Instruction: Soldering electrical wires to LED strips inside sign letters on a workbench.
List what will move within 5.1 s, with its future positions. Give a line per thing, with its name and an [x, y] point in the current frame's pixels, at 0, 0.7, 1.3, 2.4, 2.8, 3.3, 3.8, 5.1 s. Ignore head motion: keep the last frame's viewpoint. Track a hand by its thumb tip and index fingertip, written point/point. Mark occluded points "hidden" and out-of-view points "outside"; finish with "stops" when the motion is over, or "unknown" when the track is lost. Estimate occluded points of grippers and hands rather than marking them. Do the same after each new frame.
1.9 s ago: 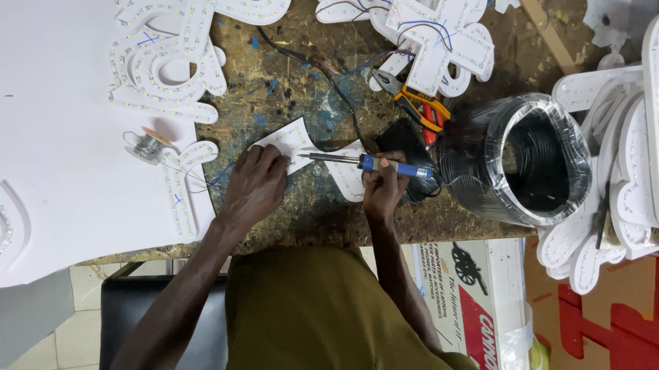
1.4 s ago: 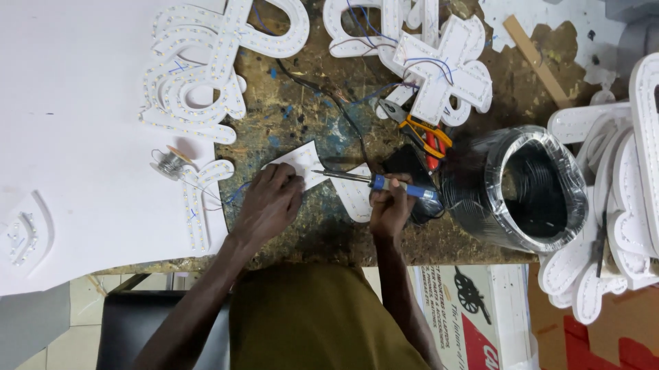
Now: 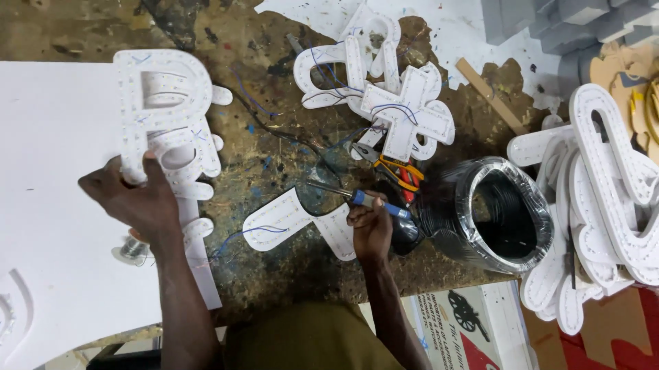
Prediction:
blue-handled soldering iron: [360, 198] [375, 198] [372, 195] [389, 196] [384, 195] [387, 201] [401, 233] [381, 247]
white LED letter P: [149, 103] [172, 108] [156, 105] stops
white rounded LED letter: [317, 74] [317, 74] [322, 69] [349, 86] stops
loose blue wire: [252, 100] [252, 100] [252, 100] [289, 74] [278, 111] [263, 163] hidden [243, 176]
left hand: [143, 160]/[124, 163] [290, 134]/[289, 117] [330, 110]/[303, 77] [272, 113]/[279, 92] [297, 78]/[289, 55] [263, 166]/[270, 164] [271, 186]/[272, 173] [215, 281]/[220, 276]
right hand: [378, 199]/[364, 195] [392, 206]/[385, 195] [390, 203]/[382, 192] [405, 206]/[396, 193] [402, 205]/[392, 193] [406, 211]/[396, 200] [419, 243]/[408, 231] [407, 263]/[396, 245]

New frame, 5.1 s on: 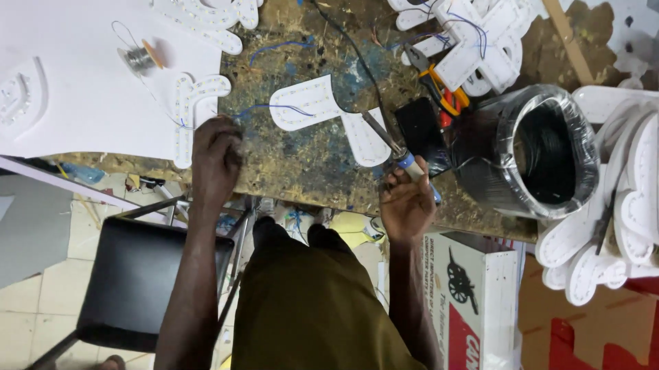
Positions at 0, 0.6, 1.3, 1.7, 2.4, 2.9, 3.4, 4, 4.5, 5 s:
blue-handled soldering iron: [404, 158] [382, 167] [388, 182] [387, 181] [399, 146] [397, 125] [386, 125] [387, 113] [361, 112] [381, 129]
left hand: [234, 145]/[239, 141] [198, 144]/[209, 147] [286, 183]/[301, 185] [291, 185]/[303, 186] [250, 73]/[259, 57] [249, 3]/[256, 5] [255, 59]/[273, 49] [330, 138]/[341, 132] [319, 145]/[324, 142] [300, 128]/[300, 127]
right hand: [426, 179]/[420, 159] [403, 185]/[397, 167] [414, 197]/[400, 178] [409, 194]/[396, 176] [422, 162]/[411, 146] [418, 144]/[410, 127] [410, 144]/[401, 125] [367, 149]/[382, 137] [358, 141]/[357, 130] [413, 138]/[393, 126]

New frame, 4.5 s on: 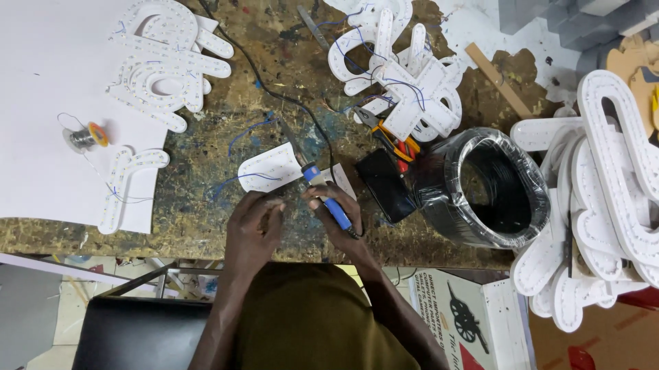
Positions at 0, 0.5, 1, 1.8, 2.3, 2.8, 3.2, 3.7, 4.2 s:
blue-handled soldering iron: [311, 173] [339, 182] [337, 191] [335, 189] [334, 189] [335, 189] [339, 186] [339, 185] [345, 185]
left hand: [278, 206]/[283, 203] [264, 190]/[265, 189] [275, 186]/[273, 190] stops
right hand: [312, 198]/[310, 189] [369, 186]/[349, 178] [363, 190]/[350, 184] [361, 190]/[348, 185] [360, 188]/[347, 183] [361, 189]/[349, 184] [365, 185]/[351, 180] [367, 185]/[353, 180] [371, 185]/[357, 178]

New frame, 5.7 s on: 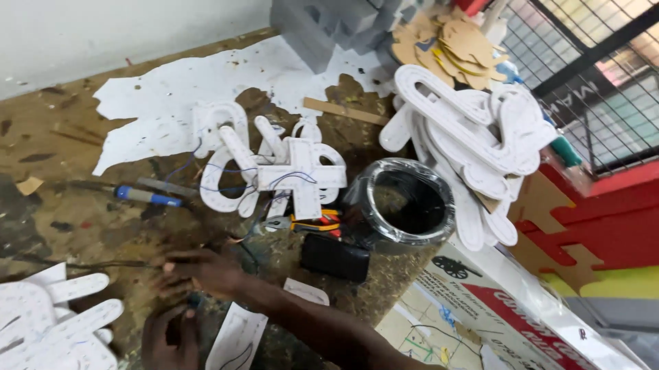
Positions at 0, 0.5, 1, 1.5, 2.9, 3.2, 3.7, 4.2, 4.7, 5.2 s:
white two-lobed LED sign piece: [266, 311] [266, 311] [278, 325] [343, 329] [265, 231] [250, 241] [269, 239] [249, 240] [240, 243] [223, 239]
white cross-shaped LED piece: [301, 177] [301, 177] [301, 177] [301, 177] [301, 177] [301, 177] [309, 182] [283, 226] [267, 244] [253, 250]
left hand: [189, 312]/[184, 307] [154, 193]/[145, 166] [263, 352]/[215, 331] outside/[291, 345] [302, 261]/[262, 236] [279, 271]/[247, 245] [286, 279]/[266, 245] [279, 280]/[264, 259] [289, 275]/[272, 259] [278, 274]/[243, 263]
right hand: [165, 269]/[154, 266] [286, 285]/[275, 288] [335, 314]/[321, 307] [418, 316]/[384, 303] [326, 248]/[312, 245] [337, 233]/[330, 220] [325, 221]/[316, 228] [326, 253]/[316, 258] [316, 264]/[310, 268] [307, 269]/[302, 273]

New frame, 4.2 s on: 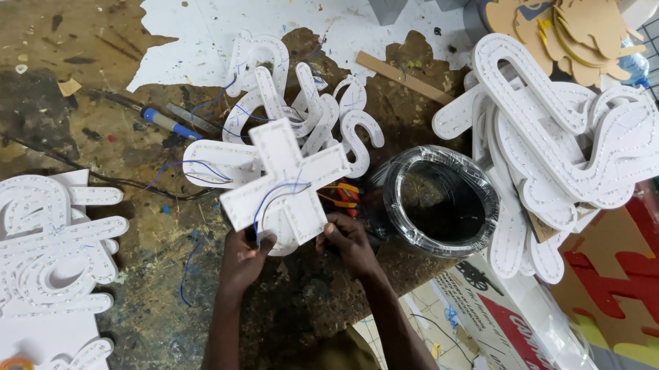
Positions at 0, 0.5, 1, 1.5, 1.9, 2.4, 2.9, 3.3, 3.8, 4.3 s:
white two-lobed LED sign piece: [252, 187] [241, 189] [227, 179] [219, 176] [175, 189] [207, 178] [182, 184] [177, 184] [212, 184] [194, 183]
white cross-shaped LED piece: [288, 183] [267, 196] [254, 198] [242, 195] [203, 202] [232, 200] [207, 205] [203, 209] [231, 205] [213, 211]
white LED letter S: [355, 142] [355, 142] [355, 142] [354, 139] [359, 119] [243, 182] [226, 188] [225, 188] [239, 216] [226, 214]
white LED letter with long stem and curved arm: [319, 134] [319, 134] [319, 134] [319, 134] [319, 134] [319, 134] [307, 125] [305, 107] [233, 180] [224, 180]
white LED letter with straight stem and hook: [273, 103] [273, 103] [273, 103] [273, 103] [273, 103] [273, 103] [273, 103] [273, 103] [265, 113] [261, 132]
left hand: [271, 235]/[262, 209] [280, 234]/[269, 213] [271, 229]/[242, 208] [260, 223]/[245, 204] [226, 227]/[195, 229] [241, 227]/[231, 225] [222, 227]/[216, 222] [222, 229]/[211, 212] [245, 227]/[238, 221] [231, 227]/[220, 226]
right hand: [324, 223]/[314, 225] [308, 231]/[303, 233] [297, 234]/[294, 235] [327, 172]/[336, 152] [340, 163]/[345, 141] [264, 235]/[247, 221] [313, 151]/[315, 141] [315, 130]/[315, 132] [291, 148]/[288, 136] [280, 194]/[241, 171]

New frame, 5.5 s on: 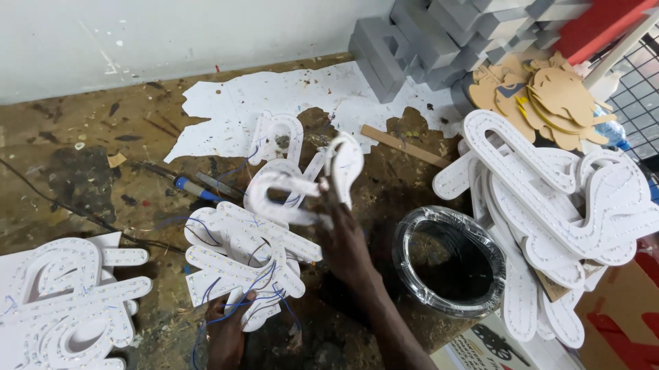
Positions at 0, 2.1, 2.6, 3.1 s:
white narrow branched LED letter: [309, 175] hidden hidden [325, 163]
white LED letter n: [276, 137] [282, 133] [269, 175] [268, 199]
right hand: [317, 218]/[323, 184] [302, 157]/[316, 148] [314, 191]/[330, 178] [347, 170]/[351, 168]

